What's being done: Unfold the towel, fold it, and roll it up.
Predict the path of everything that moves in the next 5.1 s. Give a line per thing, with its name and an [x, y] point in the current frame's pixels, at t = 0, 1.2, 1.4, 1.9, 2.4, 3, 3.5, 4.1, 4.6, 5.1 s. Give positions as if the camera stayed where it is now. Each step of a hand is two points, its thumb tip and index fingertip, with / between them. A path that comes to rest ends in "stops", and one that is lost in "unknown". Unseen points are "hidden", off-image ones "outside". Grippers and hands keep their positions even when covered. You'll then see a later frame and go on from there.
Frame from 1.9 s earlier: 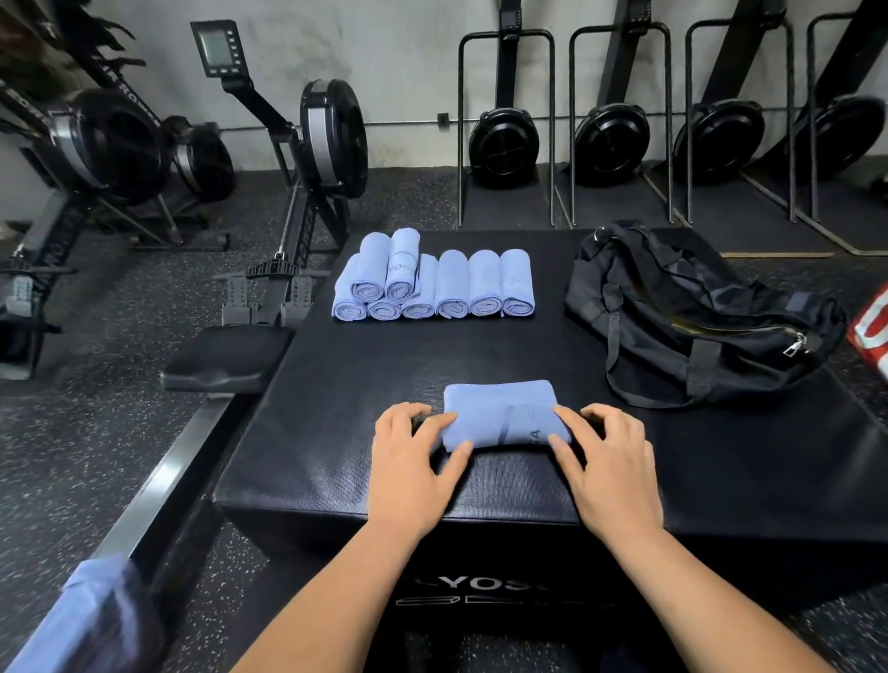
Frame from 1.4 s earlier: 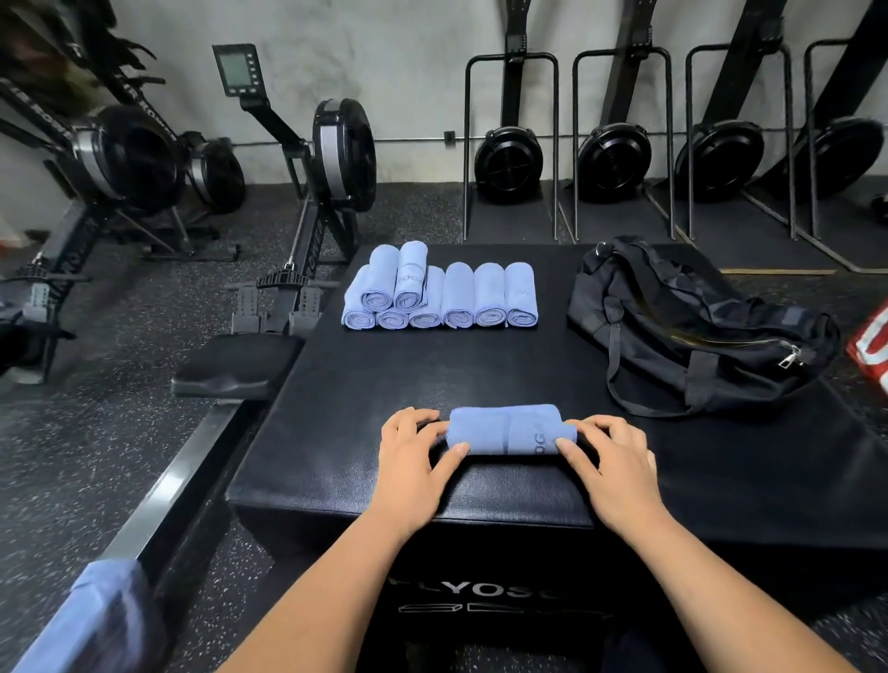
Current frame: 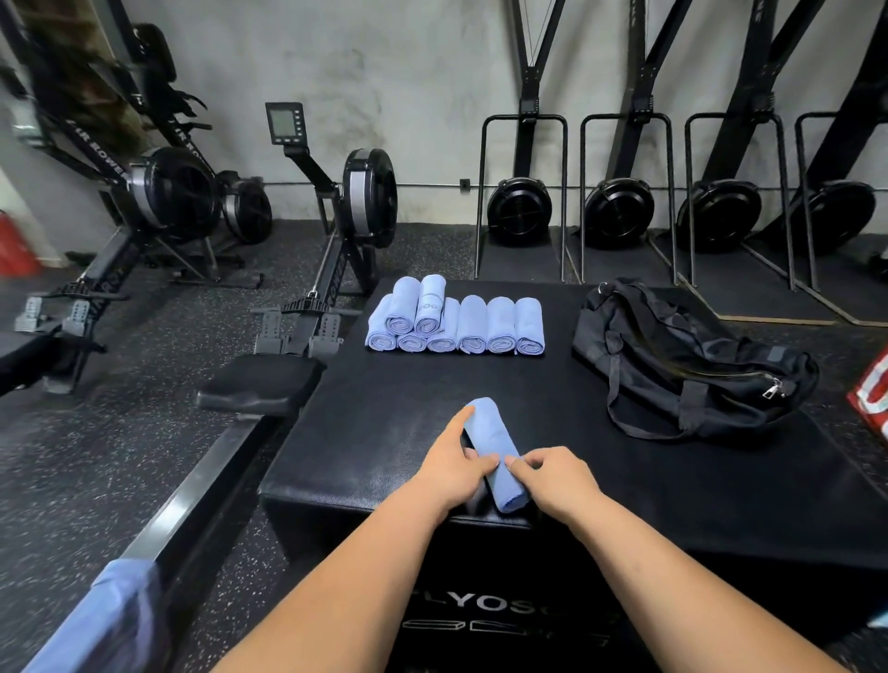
light blue rolled towel: [495, 454] [472, 333] [472, 318] [456, 305] stops
left hand: [494, 460]/[473, 408] [456, 345]/[437, 319] [436, 339]/[429, 306] [439, 335]/[436, 299] [440, 339]/[434, 301] [435, 341]/[429, 300] [396, 364]/[380, 315] [238, 428]/[208, 372] [124, 580]/[88, 530] outside/[74, 668]
right hand: [512, 459]/[519, 483] [472, 341]/[480, 320] [472, 322]/[480, 302] [459, 303]/[463, 286] [459, 305]/[463, 294] [450, 314]/[459, 291] [415, 326]/[426, 297] [244, 402]/[255, 361] [126, 532]/[135, 486] [108, 644]/[118, 602]

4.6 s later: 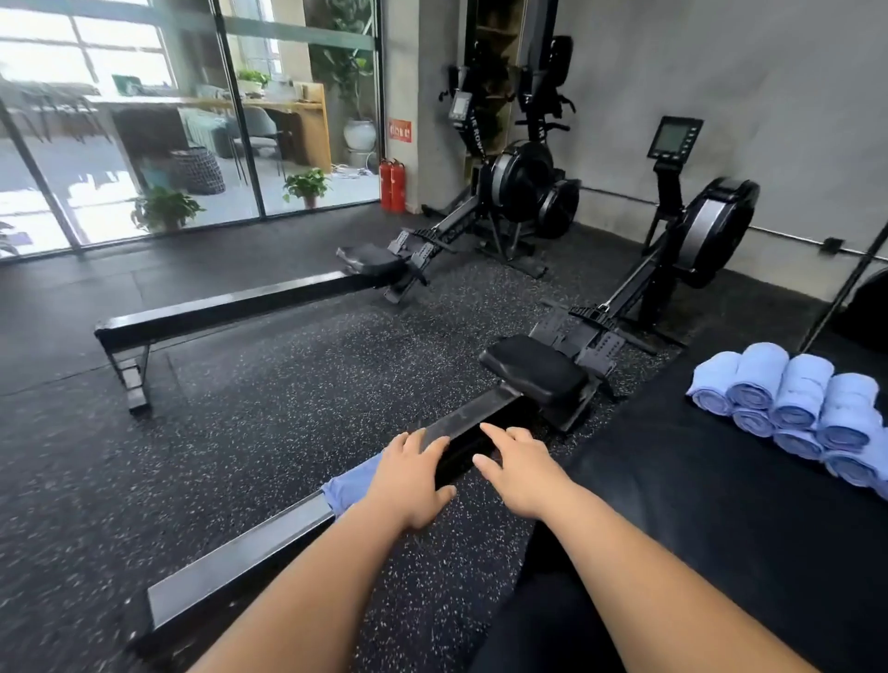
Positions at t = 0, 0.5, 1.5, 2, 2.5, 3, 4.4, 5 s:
light blue yoga fitness towel: [355, 486] [355, 486] [372, 490] [376, 482] [384, 480] [472, 432] outside [830, 668]
left hand: [456, 485]/[444, 431] [395, 554]/[382, 510] [357, 520]/[338, 509] [344, 482]/[352, 468] [369, 422]/[394, 403] [469, 396]/[466, 389] [838, 599]/[847, 559] [771, 529]/[756, 501]
right hand: [477, 453]/[485, 420] [414, 515]/[421, 487] [393, 531]/[396, 508] [387, 501]/[389, 475] [379, 418]/[393, 420] [498, 328]/[497, 330] outside outside

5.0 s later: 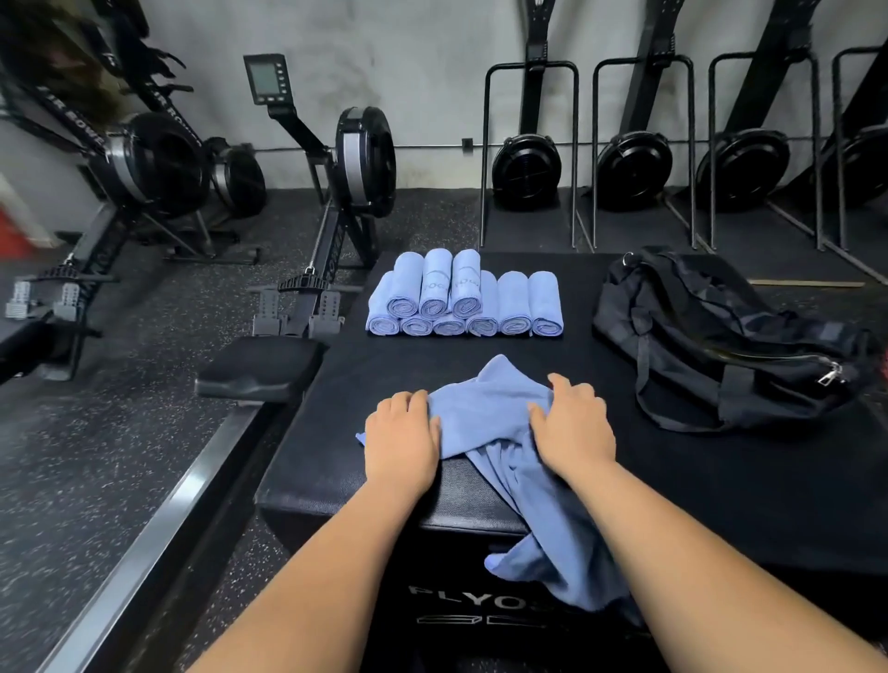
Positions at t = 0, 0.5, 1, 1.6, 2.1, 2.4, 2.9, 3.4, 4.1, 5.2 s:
light blue yoga fitness towel: [524, 472] [525, 461] [533, 484] [534, 485] [537, 481] [540, 485] [539, 484] [535, 466] [535, 487] [540, 496]
left hand: [434, 416]/[423, 398] [423, 372]/[425, 360] [486, 451]/[495, 441] [486, 441]/[481, 412] [480, 438]/[467, 422] [483, 438]/[470, 403] [492, 437]/[465, 387] [481, 431]/[463, 374] [484, 481]/[463, 454] [454, 419]/[448, 422]
right hand: [536, 403]/[548, 382] [603, 405]/[600, 397] [579, 423]/[581, 398] [582, 409]/[575, 401] [593, 382]/[593, 378] [603, 416]/[586, 408] [600, 418]/[593, 391] [576, 399]/[590, 372] [577, 479]/[593, 458] [607, 433]/[631, 431]

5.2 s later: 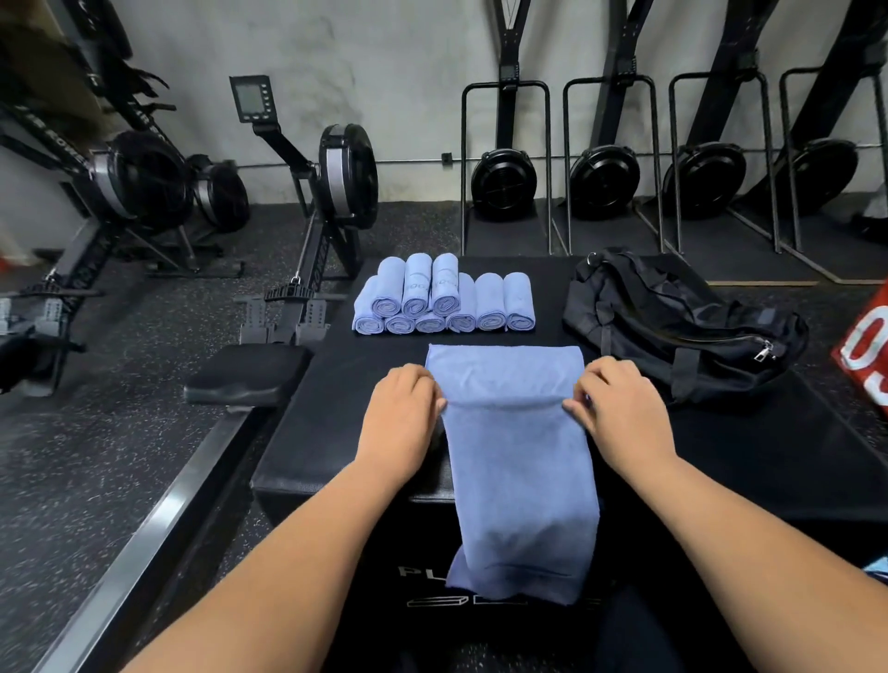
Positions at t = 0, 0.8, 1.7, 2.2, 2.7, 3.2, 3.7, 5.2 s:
light blue yoga fitness towel: [513, 465] [514, 458] [514, 448] [513, 438] [510, 438] [517, 438] [516, 439] [509, 399]
left hand: [435, 400]/[430, 403] [457, 469]/[449, 466] [470, 477]/[467, 466] [463, 419]/[462, 406] [457, 482]/[450, 476] [465, 516]/[483, 492] [472, 499]/[482, 498] [420, 382]/[418, 391]
right hand: [571, 407]/[591, 404] [555, 472]/[573, 461] [565, 475]/[577, 462] [560, 418]/[570, 407] [555, 479]/[568, 471] [578, 480]/[571, 476] [570, 499]/[579, 483] [615, 395]/[601, 391]

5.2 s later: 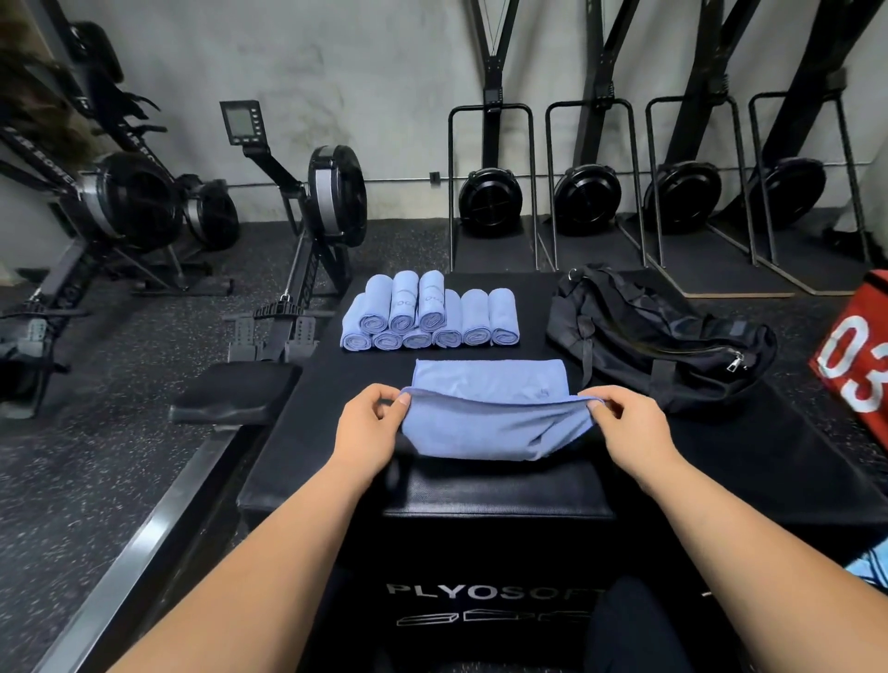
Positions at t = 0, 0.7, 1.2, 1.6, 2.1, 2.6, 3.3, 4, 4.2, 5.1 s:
light blue yoga fitness towel: [493, 412] [491, 395] [488, 406] [488, 405] [489, 408] [487, 404] [490, 382] [496, 302] [502, 303] [483, 312]
left hand: [405, 397]/[403, 406] [411, 352]/[413, 359] [417, 360]/[416, 364] [413, 358]/[414, 363] [421, 358]/[418, 357] [417, 353]/[415, 356] [411, 330]/[410, 332] [365, 214]/[367, 217] [356, 199]/[354, 203] [346, 228]/[342, 232]
right hand: [594, 406]/[581, 402] [573, 356]/[569, 359] [558, 373]/[563, 372] [562, 360]/[563, 364] [562, 362]/[565, 363] [562, 360]/[562, 363] [570, 339]/[566, 337] [638, 210]/[626, 207] [640, 184]/[628, 187] [630, 203]/[620, 207]

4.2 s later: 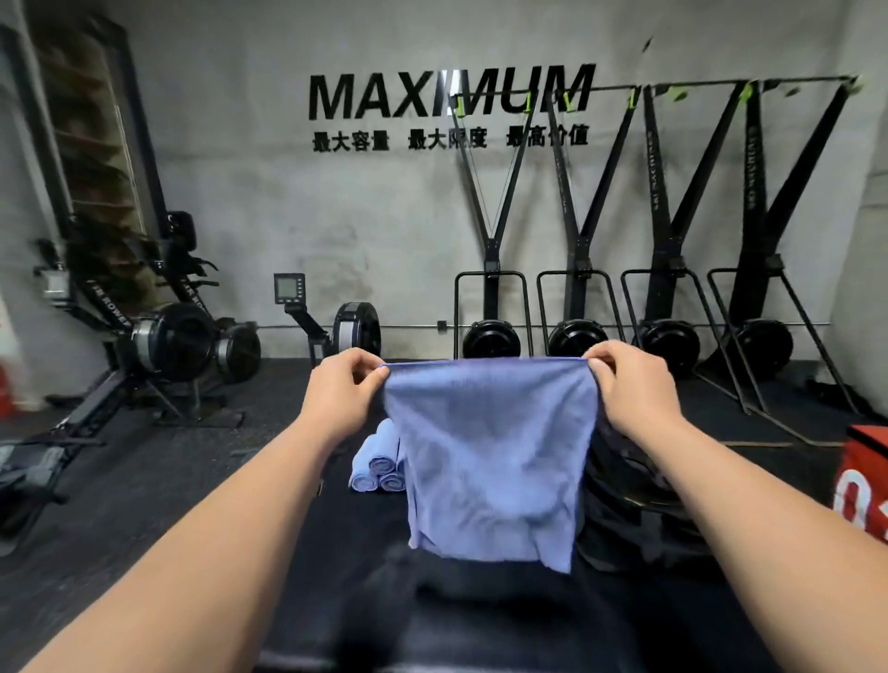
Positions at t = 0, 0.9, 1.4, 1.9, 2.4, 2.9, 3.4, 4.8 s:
light blue yoga fitness towel: [493, 458] [478, 465] [491, 537] [487, 616] [488, 583] stops
left hand: [384, 372]/[383, 375] [376, 394]/[372, 397] [366, 400]/[368, 406] [387, 518]/[390, 530] [431, 505]/[414, 486] [450, 560]/[436, 532] [404, 620]/[394, 619] [432, 651]/[420, 599]
right hand: [593, 368]/[584, 370] [587, 381]/[580, 384] [588, 399]/[576, 402] [581, 506]/[573, 516] [536, 499]/[543, 487] [496, 560]/[517, 532] [477, 605]/[492, 564] [474, 615]/[486, 569]

